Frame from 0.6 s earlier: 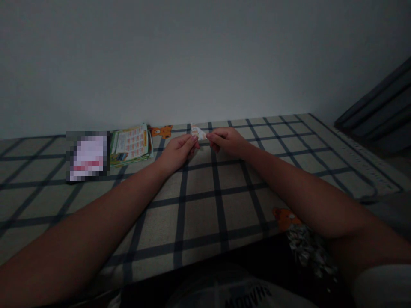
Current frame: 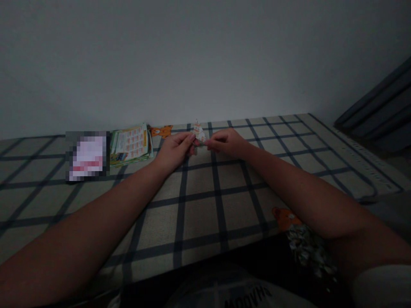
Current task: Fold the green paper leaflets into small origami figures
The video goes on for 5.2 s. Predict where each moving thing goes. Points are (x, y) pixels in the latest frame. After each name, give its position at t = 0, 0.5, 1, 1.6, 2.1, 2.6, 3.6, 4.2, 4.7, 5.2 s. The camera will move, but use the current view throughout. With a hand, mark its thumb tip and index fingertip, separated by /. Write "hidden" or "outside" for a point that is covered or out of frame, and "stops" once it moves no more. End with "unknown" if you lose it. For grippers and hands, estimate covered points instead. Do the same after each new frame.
small folded paper origami figure: (200, 133) (203, 139) (202, 140) (201, 142) (201, 145) (201, 141) (203, 139) (204, 144) stops
left hand: (198, 134)/(198, 145) (201, 139)/(203, 141) (207, 151)/(206, 148) (204, 148)/(206, 143) (200, 145)/(204, 136) (204, 143)/(202, 134) (205, 146)/(203, 154) (205, 146)/(197, 158) stops
right hand: (203, 143)/(211, 150) (204, 142)/(203, 143) (202, 145)/(204, 142) (203, 146)/(201, 138) (206, 143)/(200, 139) (205, 146)/(201, 139) (204, 141)/(208, 141) (203, 139)/(212, 148) (203, 138)/(212, 149) (204, 136)/(208, 148)

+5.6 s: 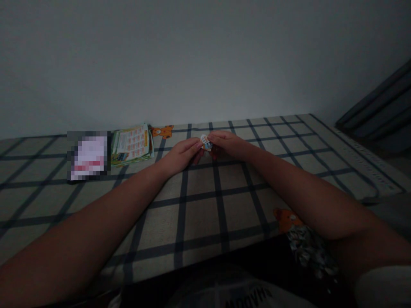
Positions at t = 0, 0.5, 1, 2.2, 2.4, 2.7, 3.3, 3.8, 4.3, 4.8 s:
small folded paper origami figure: (206, 143) (206, 143) (207, 143) (204, 145) (203, 146) (203, 142) (203, 143) (202, 143) (202, 139) (202, 131)
left hand: (207, 143)/(200, 157) (206, 143)/(197, 157) (205, 145)/(202, 158) (204, 151)/(200, 160) (204, 151)/(199, 160) (203, 147)/(198, 157) (203, 148)/(202, 153) (204, 142)/(204, 143) (199, 136)/(196, 135) (193, 131)/(188, 131)
right hand: (204, 137)/(207, 147) (204, 138)/(207, 147) (205, 139)/(209, 147) (201, 148)/(216, 150) (202, 148)/(217, 149) (204, 142)/(214, 147) (203, 146)/(214, 149) (204, 145)/(210, 149) (205, 136)/(209, 142) (210, 124)/(213, 133)

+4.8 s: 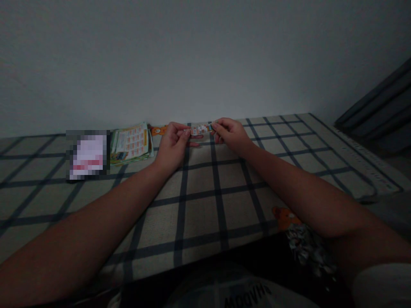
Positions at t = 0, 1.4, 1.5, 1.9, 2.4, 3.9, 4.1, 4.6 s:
small folded paper origami figure: (201, 130) (201, 140) (201, 140) (202, 140) (201, 141) (202, 144) (202, 142) (201, 138)
left hand: (193, 130)/(188, 130) (206, 144)/(204, 144) (205, 143)/(204, 146) (206, 143)/(202, 153) (206, 144)/(201, 153) (206, 147)/(203, 152) (206, 145)/(201, 151) (203, 141)/(200, 143)
right hand: (210, 123)/(212, 132) (204, 142)/(214, 144) (204, 141)/(215, 145) (204, 141)/(215, 146) (202, 145)/(215, 147) (205, 147)/(212, 148) (206, 143)/(213, 147) (208, 138)/(214, 143)

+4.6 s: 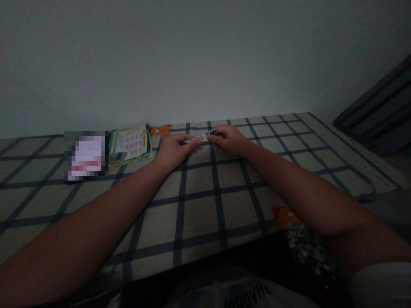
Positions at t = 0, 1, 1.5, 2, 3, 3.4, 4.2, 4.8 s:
small folded paper origami figure: (200, 138) (201, 134) (200, 134) (198, 138) (201, 140) (203, 148) (204, 147) (194, 137)
left hand: (202, 141)/(199, 143) (196, 134)/(197, 148) (188, 127)/(195, 145) (188, 125)/(193, 142) (201, 142)/(203, 141) (198, 151)/(192, 158) (199, 149)/(192, 156) (192, 139)/(190, 149)
right hand: (207, 138)/(213, 143) (204, 134)/(212, 141) (206, 135)/(209, 143) (205, 137)/(209, 149) (207, 141)/(212, 145) (206, 148)/(213, 151) (207, 147)/(213, 153) (200, 151)/(199, 147)

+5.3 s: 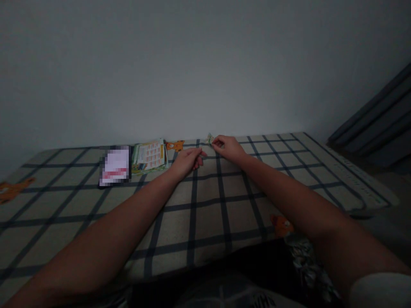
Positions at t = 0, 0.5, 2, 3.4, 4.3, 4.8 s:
left hand: (203, 149)/(206, 156) (205, 151)/(207, 159) (208, 146)/(210, 147) (212, 152)/(209, 152) (211, 152)/(208, 155) (208, 149)/(207, 153)

